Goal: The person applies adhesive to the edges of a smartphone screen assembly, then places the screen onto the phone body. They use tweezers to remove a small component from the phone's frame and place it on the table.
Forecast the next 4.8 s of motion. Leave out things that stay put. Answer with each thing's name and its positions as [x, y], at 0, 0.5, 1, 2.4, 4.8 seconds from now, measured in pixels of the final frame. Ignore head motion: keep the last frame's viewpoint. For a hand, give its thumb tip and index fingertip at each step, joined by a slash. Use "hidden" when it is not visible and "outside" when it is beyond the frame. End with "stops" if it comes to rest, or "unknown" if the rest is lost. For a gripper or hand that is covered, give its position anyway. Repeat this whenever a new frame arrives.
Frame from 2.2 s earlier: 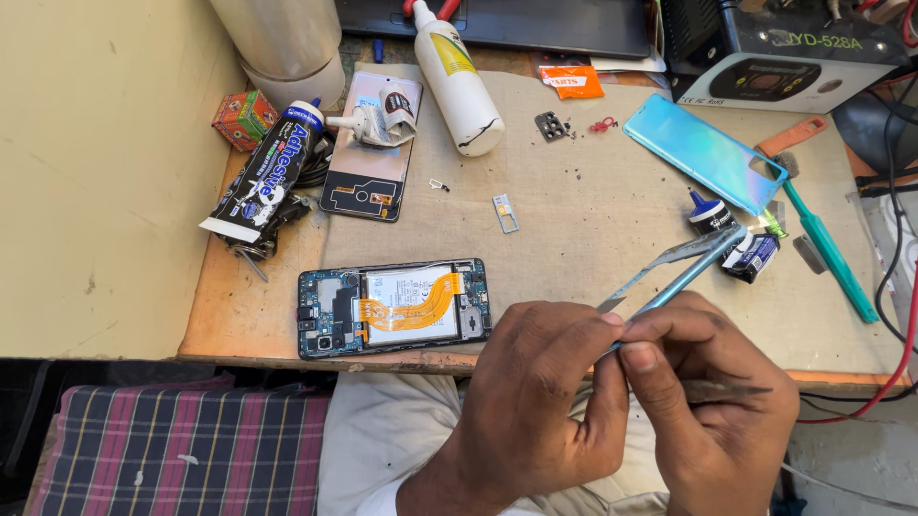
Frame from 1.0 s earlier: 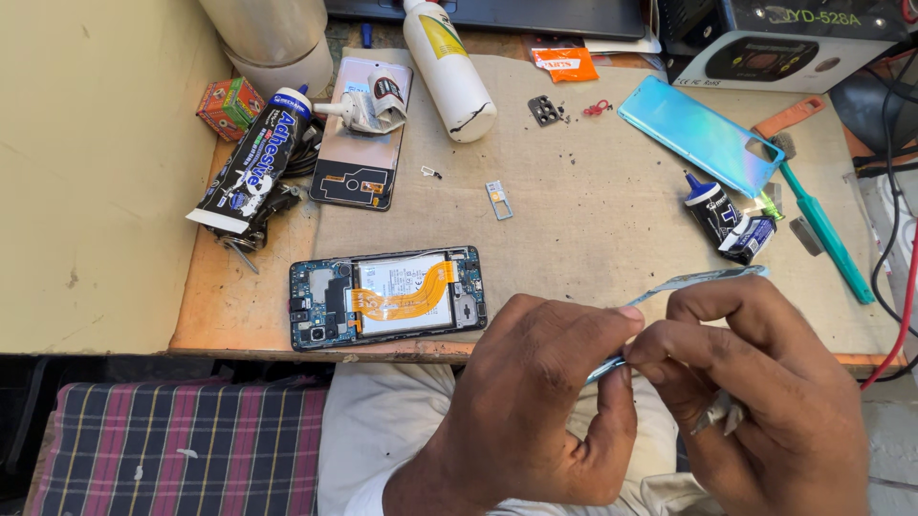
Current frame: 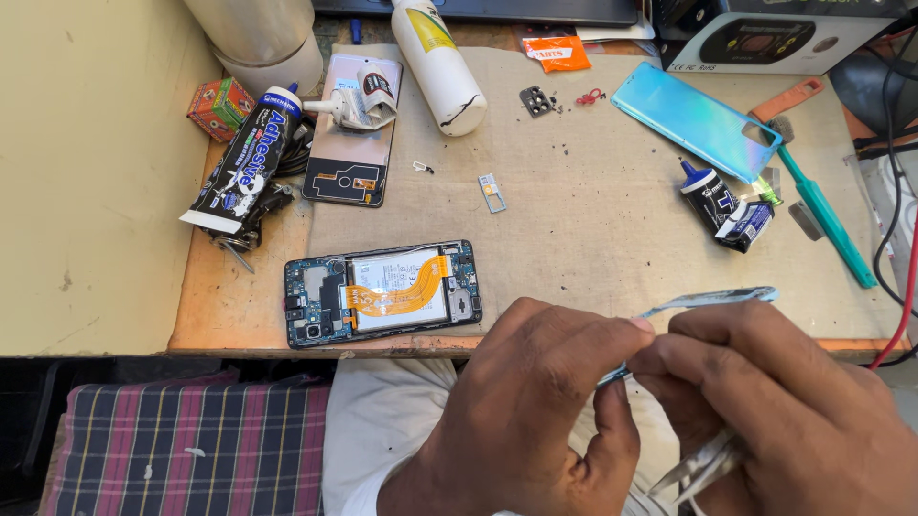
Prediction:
light blue phone mid-frame: [660, 324] [644, 343] [677, 332] [343, 308] hidden
metal tweezers: [700, 467] [728, 414] [721, 460] [711, 130] [710, 217]
iridescent blue phone back cover: [696, 122] [696, 122] [696, 122] [677, 111] [594, 213]
left hand: [612, 385]/[621, 335] [574, 320]/[560, 273] [629, 399]/[624, 363] [227, 337]/[223, 324] unknown
right hand: [663, 393]/[669, 355] [670, 337]/[679, 326] [650, 367]/[666, 365] [678, 176]/[723, 114] [709, 212]/[708, 182]

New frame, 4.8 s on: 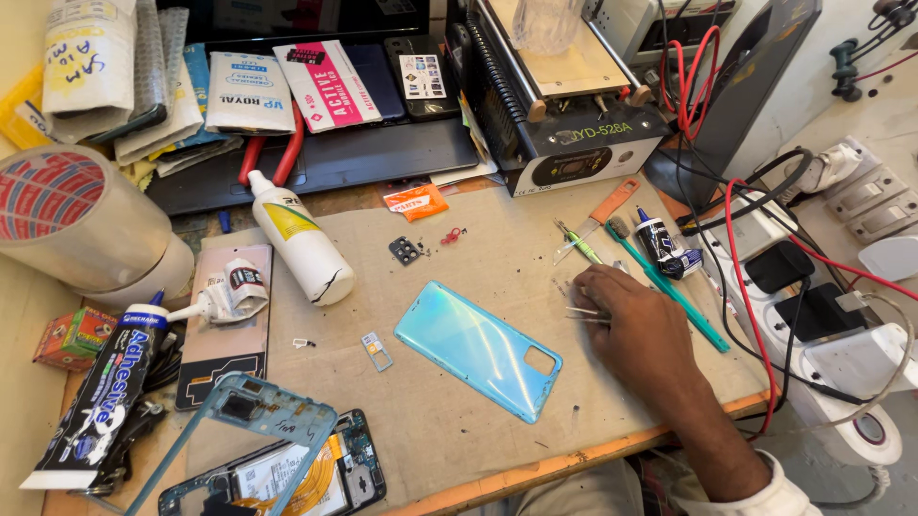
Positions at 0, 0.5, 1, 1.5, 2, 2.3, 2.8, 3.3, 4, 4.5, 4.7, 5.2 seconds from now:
light blue phone mid-frame: hidden [232, 498] [197, 513] [252, 513] outside [334, 511] [483, 472] [538, 379] [529, 391] [517, 386] [515, 387] [519, 378]
metal tweezers: [591, 314] [577, 274] [652, 222] [573, 218] [591, 199] [566, 213] [537, 236] [587, 336] [580, 348] [525, 369] [523, 370] [511, 376]
small black glue tube with blue nozzle: [664, 247] [664, 247] [658, 236] [659, 275] stops
right hand: [589, 310]/[580, 283] [581, 307]/[584, 264] [655, 249]/[668, 206] [570, 234]/[578, 222] [578, 225]/[580, 214] [573, 237]/[582, 227] [503, 260]/[502, 253] [567, 349]/[554, 332] [558, 355]/[546, 338] [522, 381]/[518, 359] [519, 378]/[521, 357] [511, 379]/[513, 364]

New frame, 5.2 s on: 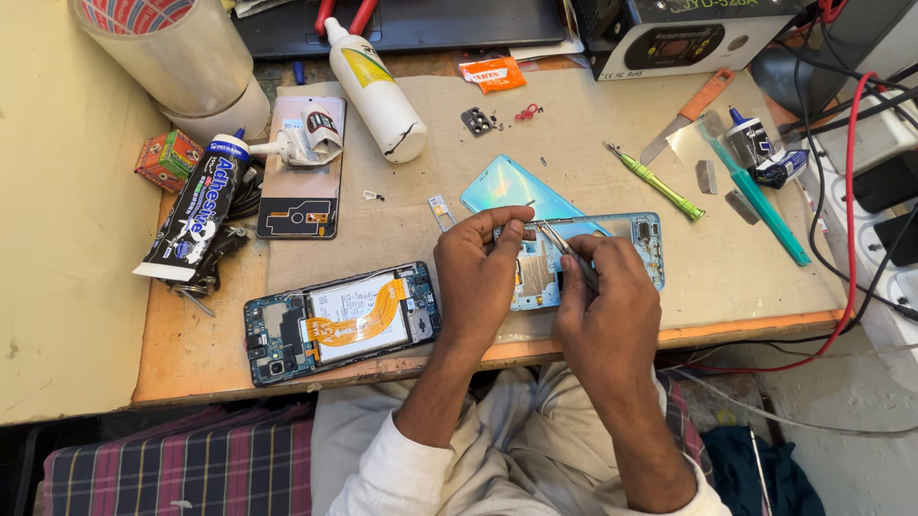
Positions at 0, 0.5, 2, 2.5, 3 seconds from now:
metal tweezers: [571, 254] [586, 256] [560, 251] [572, 256] [693, 225]
right hand: [570, 256]/[575, 242] [579, 259]/[585, 246] [557, 254]/[563, 241] [568, 261]/[575, 247] [661, 216]/[669, 203]

